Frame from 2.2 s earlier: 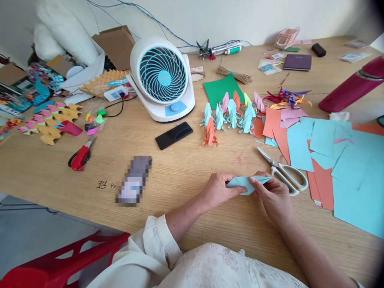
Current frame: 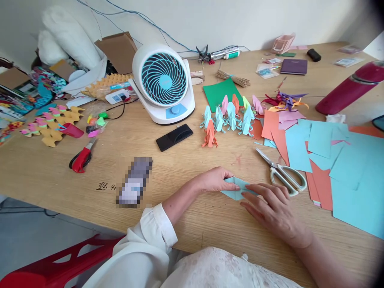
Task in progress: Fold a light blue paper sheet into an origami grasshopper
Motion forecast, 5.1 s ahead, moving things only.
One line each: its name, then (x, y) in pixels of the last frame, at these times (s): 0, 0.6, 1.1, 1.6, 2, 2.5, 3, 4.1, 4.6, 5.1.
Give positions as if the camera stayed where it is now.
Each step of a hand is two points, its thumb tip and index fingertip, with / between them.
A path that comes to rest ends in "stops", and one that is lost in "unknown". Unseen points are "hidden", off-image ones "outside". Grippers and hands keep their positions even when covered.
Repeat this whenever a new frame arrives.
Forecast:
left hand: (243, 191)/(234, 192) (237, 198)/(239, 187) (231, 206)/(236, 204) (231, 204)/(233, 204) (231, 205)/(232, 207) (231, 207)/(234, 206) (231, 207)/(233, 207) (232, 204)/(231, 206) (232, 201)/(233, 204) (232, 200)/(233, 203)
right hand: (248, 201)/(245, 196) (245, 206)/(237, 204) (242, 204)/(237, 203) (248, 205)/(244, 206) (245, 206)/(243, 206) (247, 208)/(244, 209) (249, 210)/(240, 207) (243, 204)/(242, 207) (242, 202)/(241, 206) (242, 200)/(241, 203)

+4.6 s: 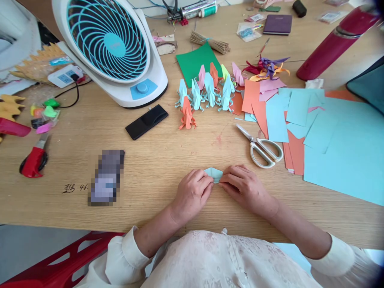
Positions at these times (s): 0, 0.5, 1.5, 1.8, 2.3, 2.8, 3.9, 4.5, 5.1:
left hand: (212, 183)/(214, 185) (213, 181)/(213, 184) (215, 179)/(213, 185) (214, 178)/(212, 184) (213, 179)/(212, 184) (219, 180)/(213, 184) stops
right hand: (222, 182)/(221, 185) (222, 180)/(221, 182) (232, 179)/(230, 181) (229, 179)/(230, 180) (228, 179)/(231, 180) (234, 178)/(233, 181) (235, 177)/(234, 180) (238, 177)/(237, 179) (238, 176)/(237, 172)

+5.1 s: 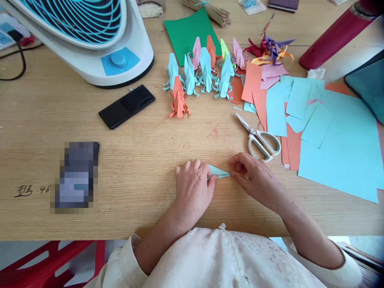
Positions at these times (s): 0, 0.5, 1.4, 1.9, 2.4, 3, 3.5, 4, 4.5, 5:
folded light blue paper: (215, 171) (214, 171) (210, 172) stops
left hand: (213, 176)/(208, 179) (212, 176)/(208, 179) (205, 178)/(203, 181) (204, 177)/(201, 182) (203, 178)/(200, 183) (200, 180)/(200, 182) (205, 180)/(206, 180) (204, 179)/(203, 181) (202, 179)/(202, 177) (204, 178)/(205, 175)
right hand: (235, 173)/(234, 169) (227, 174)/(227, 174) (227, 173)/(226, 176) (225, 172)/(225, 178) (226, 173)/(221, 182) (228, 184)/(212, 184) (222, 180)/(216, 179) (216, 177)/(217, 179) (216, 179)/(216, 180) (226, 178)/(216, 179)

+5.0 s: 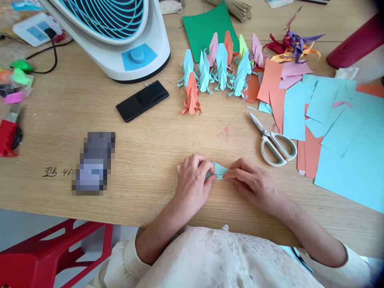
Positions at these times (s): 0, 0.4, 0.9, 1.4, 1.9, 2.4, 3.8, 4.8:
folded light blue paper: (218, 170) (219, 170) (214, 170) (212, 169) (213, 170) (214, 171) (208, 170) (209, 170)
left hand: (212, 176)/(213, 173) (211, 175)/(213, 173) (209, 198)/(221, 184) (214, 204)/(219, 181) (216, 207)/(218, 180) (217, 205)/(218, 179) (208, 198)/(213, 173) (202, 197)/(208, 180)
right hand: (235, 178)/(224, 179) (238, 188)/(222, 184) (245, 188)/(226, 180) (245, 190)/(221, 183) (249, 193)/(230, 182) (253, 186)/(244, 180) (229, 185)/(212, 179) (227, 188)/(208, 180)

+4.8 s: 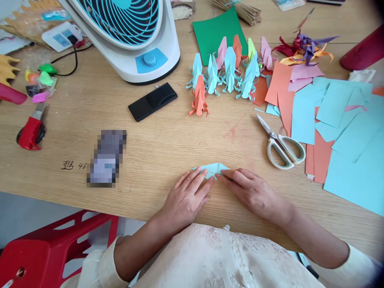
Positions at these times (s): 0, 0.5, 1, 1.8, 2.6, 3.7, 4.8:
folded light blue paper: (214, 170) (214, 170) (220, 173) (221, 166) (236, 166) (235, 170) (223, 163)
left hand: (207, 196)/(213, 180) (210, 201)/(214, 180) (212, 205)/(215, 181) (217, 172)/(214, 173) (248, 170)/(235, 171) (241, 173)/(229, 173) (235, 158)/(230, 162)
right hand: (232, 188)/(213, 179) (231, 189)/(212, 181) (234, 177)/(228, 166) (242, 172)/(239, 156) (246, 160)/(244, 157) (265, 146)/(251, 150) (230, 164)/(235, 173)

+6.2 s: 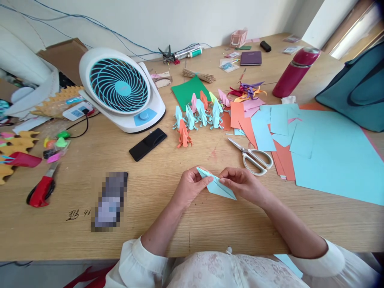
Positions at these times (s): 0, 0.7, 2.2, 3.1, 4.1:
folded light blue paper: (216, 185) (216, 190) stops
left hand: (217, 178)/(211, 178) (212, 190)/(212, 179) (213, 199)/(216, 199) (211, 197)/(214, 198) (207, 193)/(207, 195)
right hand: (218, 180)/(220, 185) (225, 199)/(220, 195) (228, 202)/(219, 203) (226, 197)/(222, 200) (225, 196)/(224, 199)

